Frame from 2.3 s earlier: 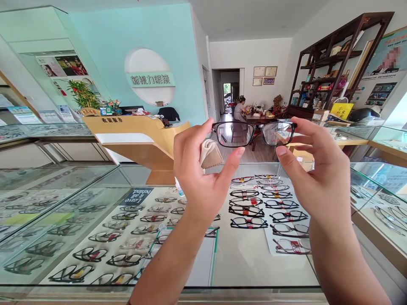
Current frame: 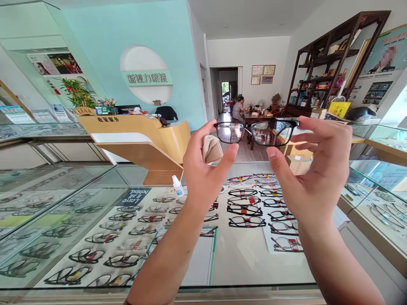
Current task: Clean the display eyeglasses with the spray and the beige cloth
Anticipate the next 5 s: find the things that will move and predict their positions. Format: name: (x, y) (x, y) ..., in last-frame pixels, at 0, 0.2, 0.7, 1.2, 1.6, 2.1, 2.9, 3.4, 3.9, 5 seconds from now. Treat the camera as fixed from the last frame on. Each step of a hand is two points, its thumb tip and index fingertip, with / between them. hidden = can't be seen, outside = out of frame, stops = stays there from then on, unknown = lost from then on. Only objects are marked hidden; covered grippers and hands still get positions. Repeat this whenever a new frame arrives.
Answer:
black rectangular eyeglasses: (253, 131) (254, 132) (255, 132) (249, 132) (250, 131) (249, 136) (249, 137) (249, 138) (247, 139) (242, 142)
beige cleaning cloth: (212, 150) (213, 150) (215, 150) (211, 155) (211, 154) (210, 155) (209, 154) (209, 153) (210, 153) (205, 158)
left hand: (236, 146)/(218, 122) (237, 146)/(221, 122) (237, 145)/(221, 124) (242, 149)/(209, 121) (240, 147)/(208, 118) (245, 153)/(206, 122) (245, 153)/(207, 121) (244, 153)/(208, 122) (244, 151)/(207, 121) (244, 155)/(201, 127)
right hand: (274, 151)/(295, 123) (274, 150)/(295, 121) (276, 150)/(295, 121) (274, 146)/(283, 119) (285, 142)/(288, 118) (296, 134)/(292, 128) (296, 132)/(291, 130) (297, 132)/(288, 129) (292, 134)/(284, 131) (285, 136)/(276, 136)

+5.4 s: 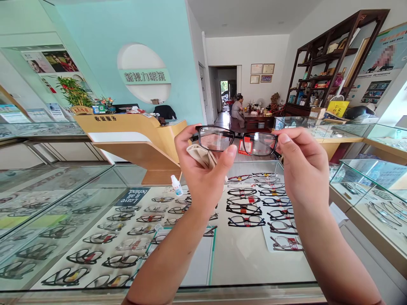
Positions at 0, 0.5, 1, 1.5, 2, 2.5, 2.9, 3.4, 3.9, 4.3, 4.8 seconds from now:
black rectangular eyeglasses: (238, 141) (253, 154) (248, 160) (249, 186) (245, 238) (247, 237) stops
dark rounded eyeglasses with blue accents: (242, 191) (242, 191) (242, 191) (242, 191) (242, 191) (242, 191) (242, 191) (246, 196) (242, 187) (247, 188) (238, 179)
beige cleaning cloth: (202, 157) (233, 190) (233, 195) (212, 165) (232, 196) (234, 207) (246, 215) (243, 213) (225, 192) (230, 192) (224, 188)
left hand: (237, 150)/(201, 127) (241, 152)/(239, 159) (248, 159)/(247, 169) (222, 165)/(219, 167) (233, 198)/(232, 201) (234, 212)/(232, 214) (248, 220)/(247, 220) (246, 222)/(244, 224) (241, 183)/(238, 186) (250, 192)/(245, 189) (240, 183)/(236, 179)
right hand: (281, 138)/(274, 138) (248, 166)/(242, 142) (246, 169)/(244, 156) (248, 197)/(254, 189) (247, 250)/(249, 238) (247, 240)/(249, 238) (256, 202)/(257, 205) (256, 196)/(259, 201) (247, 193)/(246, 195) (247, 193)/(249, 197) (253, 186)/(256, 190)

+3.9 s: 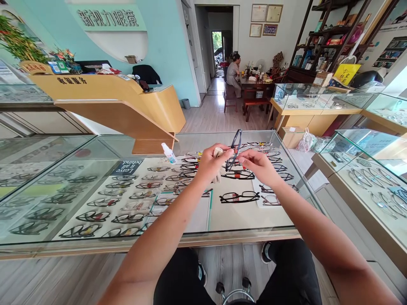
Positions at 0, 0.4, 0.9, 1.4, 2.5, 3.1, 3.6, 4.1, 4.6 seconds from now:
dark rounded eyeglasses with blue accents: (235, 151) (239, 151) (230, 143) (224, 139) (236, 146) (244, 151) (260, 144) (258, 145) (261, 142)
beige cleaning cloth: (218, 158) (222, 158) (216, 154) (213, 153) (223, 158) (229, 164) (193, 161) stops
small white spray bottle: (169, 154) (169, 154) (169, 154) (169, 154) (169, 154) (169, 154) (167, 146) (167, 149) (163, 139)
left hand: (233, 150)/(231, 153) (243, 158)/(238, 155) (233, 149)/(229, 146) (229, 146)/(224, 144) (237, 155)/(234, 152) (248, 168)/(235, 154) (177, 132)/(160, 140) (178, 139)/(171, 144) (178, 135)/(169, 138)
right hand: (239, 159)/(239, 161) (240, 158)/(242, 163) (246, 152)/(249, 157) (245, 155)/(242, 167) (250, 152)/(247, 137) (240, 158)/(237, 164) (253, 148)/(257, 161) stops

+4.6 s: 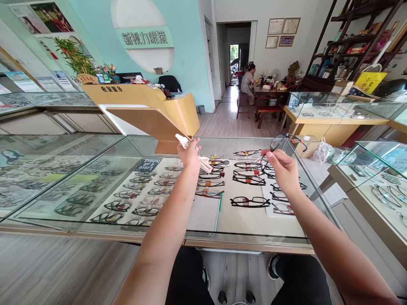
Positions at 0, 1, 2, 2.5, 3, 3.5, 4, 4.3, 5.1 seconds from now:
dark rounded eyeglasses with blue accents: (275, 149) (267, 153) (254, 161) (260, 156) (263, 156) (262, 158) (262, 156) stops
beige cleaning cloth: (205, 164) (224, 174) (227, 165) (224, 175) (190, 170) (192, 159) (189, 157) (224, 164) (243, 173)
small white spray bottle: (184, 141) (226, 147) (235, 158) (233, 154) (187, 140) (188, 150) (190, 151) stops
left hand: (196, 138)/(188, 140) (234, 152)/(233, 149) (244, 156)/(238, 167) (238, 149)/(234, 163) (193, 141)/(191, 144) (196, 155)/(190, 153) (183, 136)/(172, 134) (220, 155)/(215, 141) (248, 156)/(247, 159)
right hand: (267, 153)/(268, 165) (262, 157)/(261, 168) (256, 165)/(252, 178) (263, 157)/(252, 160) (267, 155)/(256, 158) (265, 156)/(255, 160) (267, 155)/(255, 159) (267, 155)/(255, 159) (265, 156)/(256, 156)

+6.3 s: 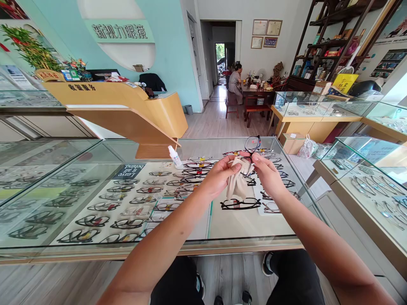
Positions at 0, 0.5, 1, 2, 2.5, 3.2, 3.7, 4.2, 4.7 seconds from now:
left hand: (243, 165)/(242, 159) (240, 162)/(236, 157) (240, 161)/(233, 157) (247, 167)/(239, 162) (252, 173)/(253, 174) (249, 165)/(247, 170) (253, 174)/(252, 168) (246, 166)/(249, 169) (252, 171)/(254, 164)

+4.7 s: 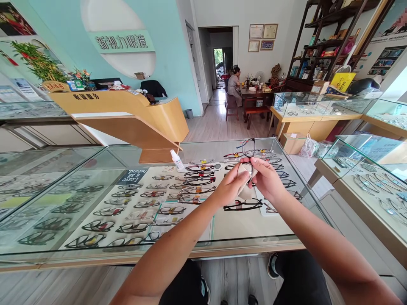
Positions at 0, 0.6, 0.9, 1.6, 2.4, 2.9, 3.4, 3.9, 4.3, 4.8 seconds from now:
dark rounded eyeglasses with blue accents: (247, 158) (244, 159) (247, 159) (245, 160) (241, 167) (239, 172) (238, 169) (241, 168) (241, 169) (240, 173)
beige cleaning cloth: (244, 178) (240, 179) (241, 179) (239, 182) (227, 176) (228, 178) (229, 173) (235, 172) (235, 167) (230, 177)
left hand: (251, 172)/(254, 165) (246, 167)/(245, 171) (247, 166)/(246, 172) (244, 165)/(246, 165) (226, 151)/(224, 164) (231, 154)/(231, 163) (232, 156)/(228, 156) (238, 158)/(240, 158) (242, 166)/(241, 163) (230, 155)/(231, 169)
right hand: (251, 159)/(244, 162) (247, 164)/(245, 171) (249, 163)/(247, 165) (248, 165)/(243, 169) (247, 167)/(245, 172) (241, 171)/(240, 177) (240, 169)/(239, 177) (243, 167)/(240, 174) (244, 168)/(241, 175) (239, 175)/(237, 181)

